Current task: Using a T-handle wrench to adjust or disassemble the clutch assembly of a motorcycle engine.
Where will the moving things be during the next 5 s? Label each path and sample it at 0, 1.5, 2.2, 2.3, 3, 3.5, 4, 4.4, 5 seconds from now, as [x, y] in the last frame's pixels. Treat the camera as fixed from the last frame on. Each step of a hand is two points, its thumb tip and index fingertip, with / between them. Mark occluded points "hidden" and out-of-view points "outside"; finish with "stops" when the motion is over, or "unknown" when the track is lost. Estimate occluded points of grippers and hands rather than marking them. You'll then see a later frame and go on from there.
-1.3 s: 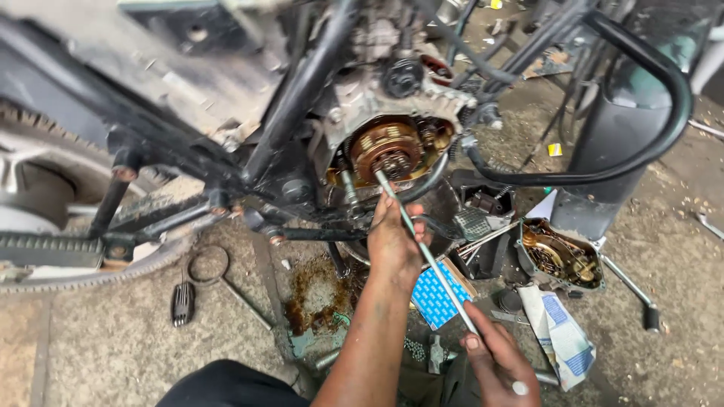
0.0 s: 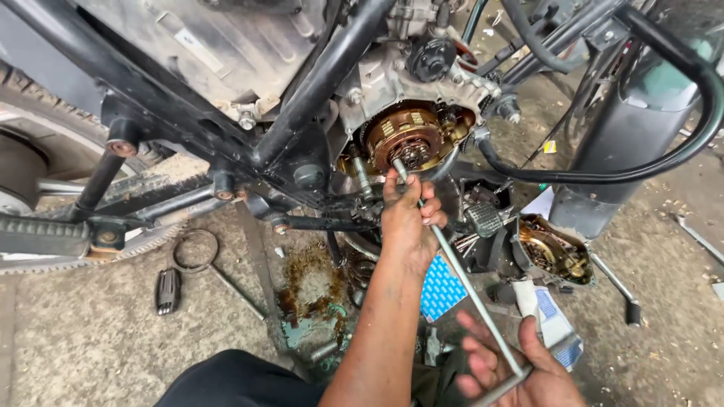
steel T-handle socket wrench: [458, 269] [455, 256] [458, 261] [457, 263] [456, 261] [450, 258] [474, 268] [464, 257] [476, 250]
left hand: [411, 177]/[396, 166] [403, 181]/[394, 164] [407, 178]/[399, 162] [409, 179]/[399, 164] [408, 182]/[395, 165] [410, 181]/[398, 162] [431, 178]/[416, 160] [425, 172]/[414, 151] [429, 181]/[456, 183]
right hand: [517, 326]/[458, 335] [551, 356]/[513, 366] unknown

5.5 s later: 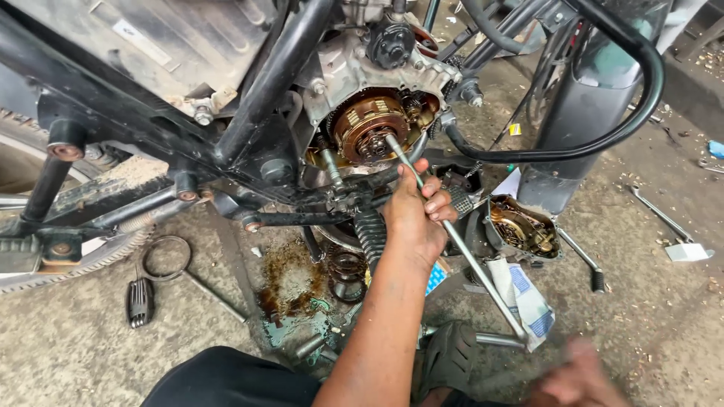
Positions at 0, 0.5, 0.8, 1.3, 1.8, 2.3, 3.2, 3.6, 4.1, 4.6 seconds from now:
left hand: [400, 168]/[425, 174] [406, 166]/[423, 159] [403, 165]/[422, 158] [404, 166]/[424, 155] [410, 159]/[427, 152] [412, 162]/[431, 156] [417, 162]/[433, 157] [418, 160]/[434, 156] [416, 159]/[435, 154] [409, 163]/[429, 155]
right hand: [568, 366]/[526, 363] [537, 365]/[547, 342] [519, 349]/[529, 322] [532, 322]/[522, 311] [547, 333]/[508, 337] [540, 339]/[506, 360] [539, 330]/[510, 341] [553, 329]/[520, 342] [553, 327]/[528, 336] [530, 315]/[490, 313]

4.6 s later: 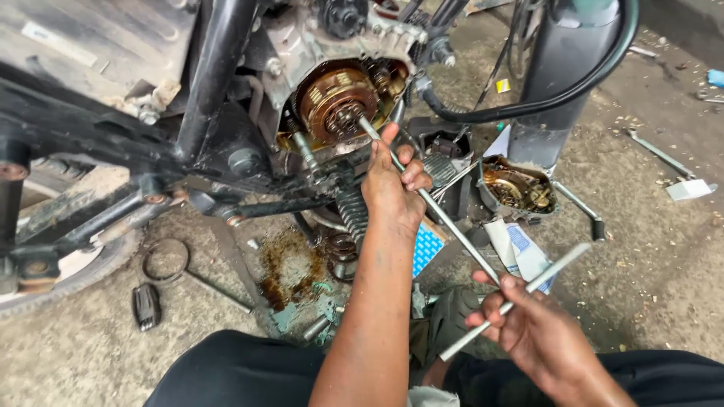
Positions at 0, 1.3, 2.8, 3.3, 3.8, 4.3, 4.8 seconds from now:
steel T-handle socket wrench: [433, 205] [406, 215] [410, 218] stops
left hand: [371, 140]/[390, 129] [349, 155]/[358, 138] [346, 156]/[350, 142] [346, 156]/[350, 142] [346, 153]/[351, 141] [349, 152]/[353, 143] [351, 148]/[352, 140]
right hand: [509, 278]/[471, 281] [466, 274]/[453, 272] [499, 286]/[458, 304] [495, 277]/[449, 294] [499, 294]/[464, 305] [500, 291]/[467, 294] [467, 318]/[466, 283]

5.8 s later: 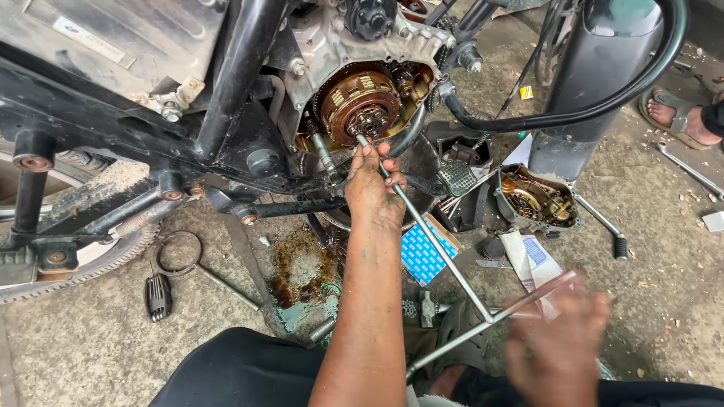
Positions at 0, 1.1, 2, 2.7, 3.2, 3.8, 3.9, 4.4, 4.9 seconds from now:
steel T-handle socket wrench: [424, 228] [454, 208] [460, 208] [457, 212] [457, 216] [449, 221] [451, 214] [449, 214] [447, 224]
left hand: [366, 147]/[369, 138] [388, 138]/[402, 124] [393, 139]/[416, 145] [392, 142]/[416, 146] [388, 145]/[414, 147] [383, 145]/[409, 144] stops
right hand: [518, 305]/[560, 268] [492, 289]/[500, 258] [575, 277]/[554, 256] [532, 292]/[567, 248] [525, 308]/[564, 254] [539, 278]/[501, 271] [562, 270]/[497, 262] [537, 285]/[471, 294] [540, 287]/[490, 257]

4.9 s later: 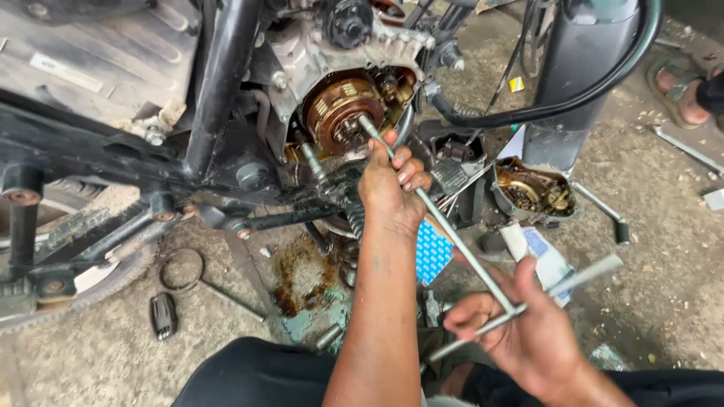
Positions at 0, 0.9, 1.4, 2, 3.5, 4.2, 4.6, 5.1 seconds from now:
left hand: [369, 141]/[392, 136] [367, 153]/[360, 133] [369, 147]/[359, 129] [369, 147]/[359, 130] [371, 147]/[363, 132] [367, 149]/[360, 134] [367, 150]/[359, 133] [372, 150]/[365, 134]
right hand: [531, 268]/[482, 243] [463, 292]/[465, 255] [528, 304]/[523, 305] [590, 327]/[545, 350] [576, 319]/[526, 329] [527, 310]/[509, 316] [500, 293]/[499, 269] [558, 278]/[506, 286]

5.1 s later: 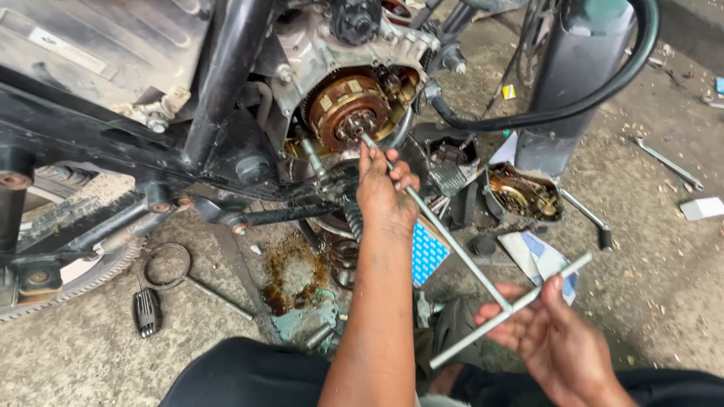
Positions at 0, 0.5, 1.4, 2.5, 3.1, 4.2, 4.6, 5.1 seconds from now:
left hand: [372, 153]/[365, 137] [360, 144]/[362, 124] [353, 139]/[368, 120] [360, 144]/[378, 140] [378, 151]/[401, 157] [374, 145]/[391, 145] [366, 147]/[382, 142] [364, 145]/[380, 140]
right hand: [548, 284]/[498, 291] [496, 309]/[493, 271] [530, 305]/[473, 325] [502, 328]/[489, 301] [511, 334]/[501, 309] [510, 330]/[518, 302] [555, 368]/[555, 346] [484, 330]/[497, 280]

